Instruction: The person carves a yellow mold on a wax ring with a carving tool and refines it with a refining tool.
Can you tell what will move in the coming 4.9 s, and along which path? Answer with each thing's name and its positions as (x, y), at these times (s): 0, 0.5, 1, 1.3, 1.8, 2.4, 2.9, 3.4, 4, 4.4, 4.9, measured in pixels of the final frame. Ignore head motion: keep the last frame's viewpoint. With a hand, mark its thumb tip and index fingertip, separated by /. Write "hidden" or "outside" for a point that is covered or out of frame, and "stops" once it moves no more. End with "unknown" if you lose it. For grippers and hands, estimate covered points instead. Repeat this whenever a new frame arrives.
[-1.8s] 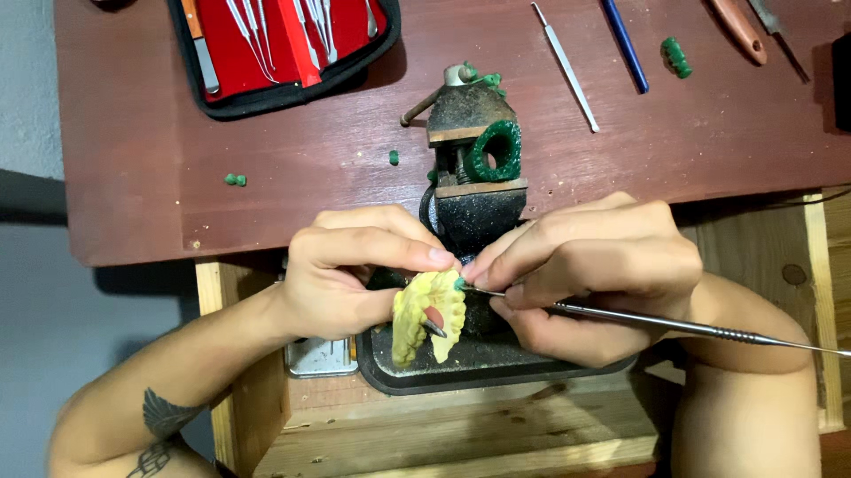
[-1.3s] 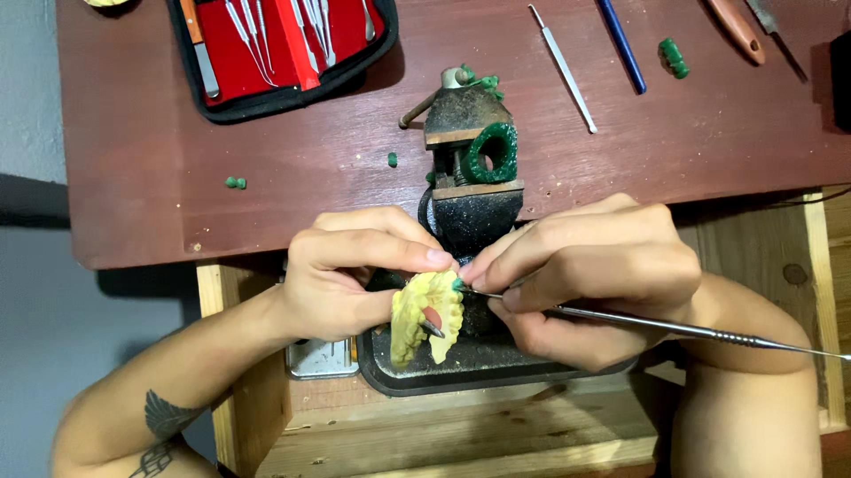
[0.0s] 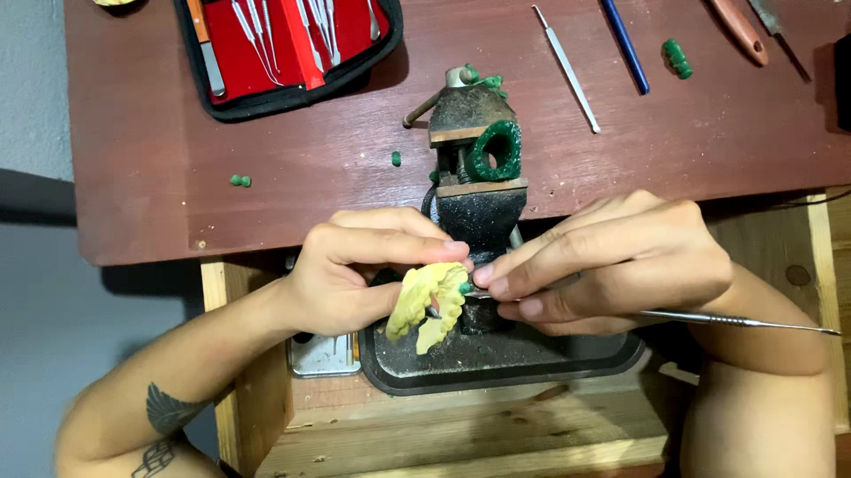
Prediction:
double-ended steel carving tool: (654, 313) (652, 307) (652, 302) (654, 298) (654, 300) (658, 302) (653, 297) (656, 290) (658, 293) (655, 296) (654, 307)
right hand: (509, 323)/(522, 306) (509, 307)/(524, 301) (510, 314)/(529, 309) (503, 307)/(529, 302) (510, 312)/(532, 304) (505, 308)/(533, 306) (504, 310)/(536, 306) (517, 310)/(526, 299) (517, 310)/(534, 303) (505, 314)/(528, 300) (501, 316)/(527, 299)

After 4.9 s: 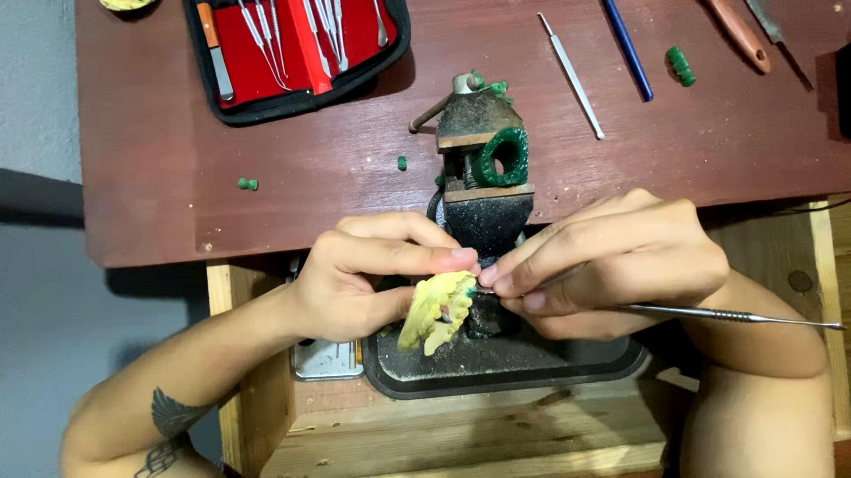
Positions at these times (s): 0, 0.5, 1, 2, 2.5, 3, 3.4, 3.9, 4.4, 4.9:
yellow dental mold with green wax: (437, 309) (437, 311) (438, 316) (444, 326) stops
double-ended steel carving tool: (660, 309) (659, 310) (665, 308) (664, 317) (664, 316) (663, 321) (664, 344) stops
left hand: (439, 291)/(463, 259) (440, 296)/(463, 261) (442, 296)/(460, 266) (442, 310)/(459, 273) (440, 309)/(461, 275) (442, 310)/(459, 275) (442, 312)/(459, 275) (444, 308)/(459, 273) (440, 313)/(460, 269) (437, 315)/(460, 273)
right hand: (507, 318)/(533, 302) (509, 322)/(533, 304) (505, 319)/(540, 307) (503, 324)/(527, 310) (500, 324)/(527, 310) (496, 324)/(523, 311) (503, 329)/(512, 317) (499, 334)/(511, 322) (510, 331)/(519, 324) (507, 322)/(520, 317)

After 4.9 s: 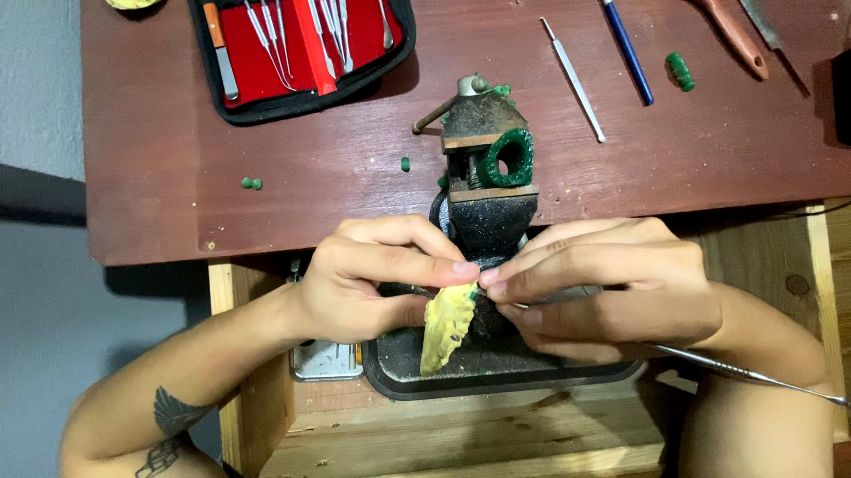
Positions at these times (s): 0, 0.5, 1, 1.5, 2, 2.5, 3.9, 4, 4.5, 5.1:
yellow dental mold with green wax: (448, 324) (448, 332) (452, 344) (452, 346) (452, 345) (449, 340) (442, 332) (443, 335) stops
double-ended steel carving tool: (666, 349) (665, 359) (644, 382) (636, 396) (636, 393) (631, 385) (637, 374) (640, 374) (646, 378) (652, 378)
left hand: (441, 314)/(464, 272) (442, 310)/(463, 278) (450, 321)/(463, 285) (451, 316)/(458, 289) (449, 320)/(459, 287) (447, 317)/(459, 282) (440, 321)/(455, 283) (438, 318)/(457, 283) stops
right hand: (512, 321)/(524, 316) (504, 313)/(523, 321) (515, 350)/(528, 332) (503, 355)/(516, 333) (504, 361)/(513, 337) (495, 338)/(518, 334) (498, 339)/(518, 336) (500, 348)/(518, 336) (502, 345)/(520, 336) (505, 341)/(524, 328)

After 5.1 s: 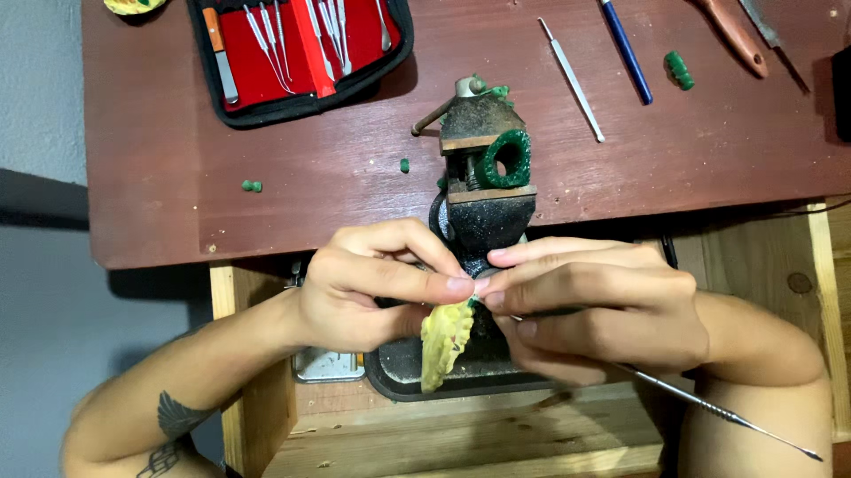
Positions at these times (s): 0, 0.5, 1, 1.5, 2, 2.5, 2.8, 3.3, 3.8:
yellow dental mold with green wax: (445, 341) (445, 341) (443, 341) (444, 340) (444, 335) (435, 321) (434, 322) (441, 330) (443, 332)
double-ended steel carving tool: (649, 378) (650, 379) (648, 379) (646, 374) (651, 365) (657, 340) (665, 321) stops
right hand: (504, 342)/(521, 330) (500, 346)/(521, 337) (496, 342)/(520, 336) (491, 336)/(524, 338) (498, 330)/(526, 333) (501, 329)/(526, 326) (495, 322)/(534, 317) (496, 320)/(538, 321) (500, 319)/(546, 322)

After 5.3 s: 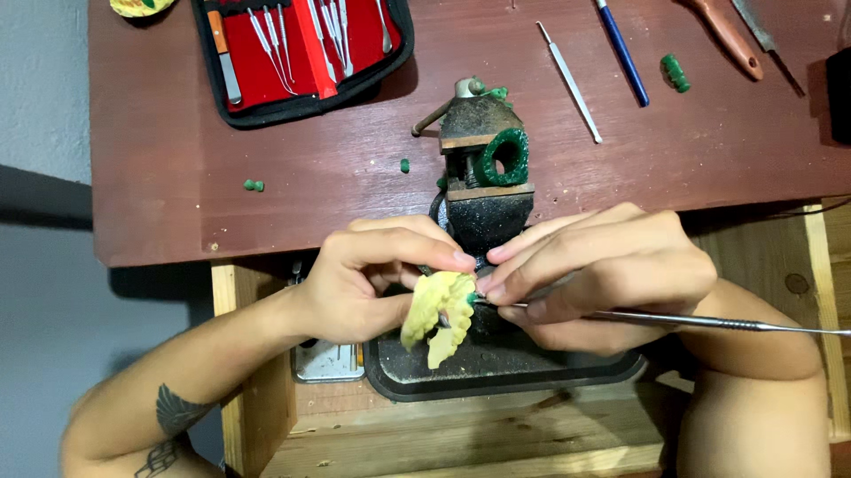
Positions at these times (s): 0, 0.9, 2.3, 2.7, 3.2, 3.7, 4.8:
yellow dental mold with green wax: (440, 313) (439, 304) (431, 310) (428, 309) (421, 303) (420, 297) (426, 302)
right hand: (512, 333)/(528, 316) (518, 325)/(525, 320) (500, 316)/(541, 319) (499, 320)/(537, 312) (494, 322)/(539, 317) (490, 326)/(529, 315) (483, 326)/(522, 325)

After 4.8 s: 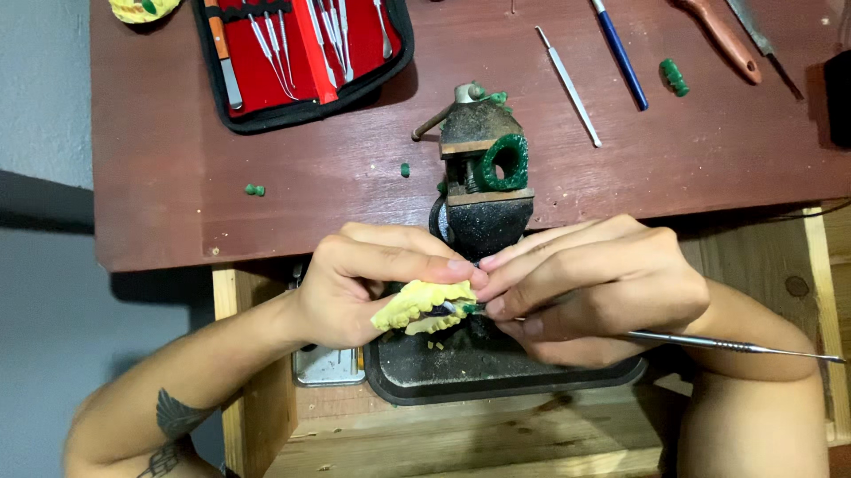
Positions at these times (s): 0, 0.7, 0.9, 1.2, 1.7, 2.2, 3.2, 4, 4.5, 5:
yellow dental mold with green wax: (425, 305) (417, 309) (428, 329) (463, 332) (463, 327) (460, 324) (453, 318) stops
double-ended steel carving tool: (658, 336) (662, 321) (684, 308) (677, 309) (673, 318) (673, 323) (675, 333) (682, 341) (695, 351) (688, 347)
left hand: (439, 319)/(464, 271) (433, 326)/(457, 276) (415, 317)/(447, 314) (443, 322)/(455, 319) (424, 334)/(458, 321) (470, 365)/(459, 321) (452, 357)/(456, 319) (453, 355)/(460, 323) (438, 351)/(454, 328) (443, 348)/(455, 328)
right hand: (482, 330)/(522, 329) (513, 327)/(537, 317) (515, 307)/(555, 308) (511, 314)/(555, 313) (510, 335)/(545, 325) (536, 351)/(540, 339) (526, 345)/(513, 322) (517, 341)/(514, 322) (510, 349)/(522, 337) (513, 348)/(525, 336)

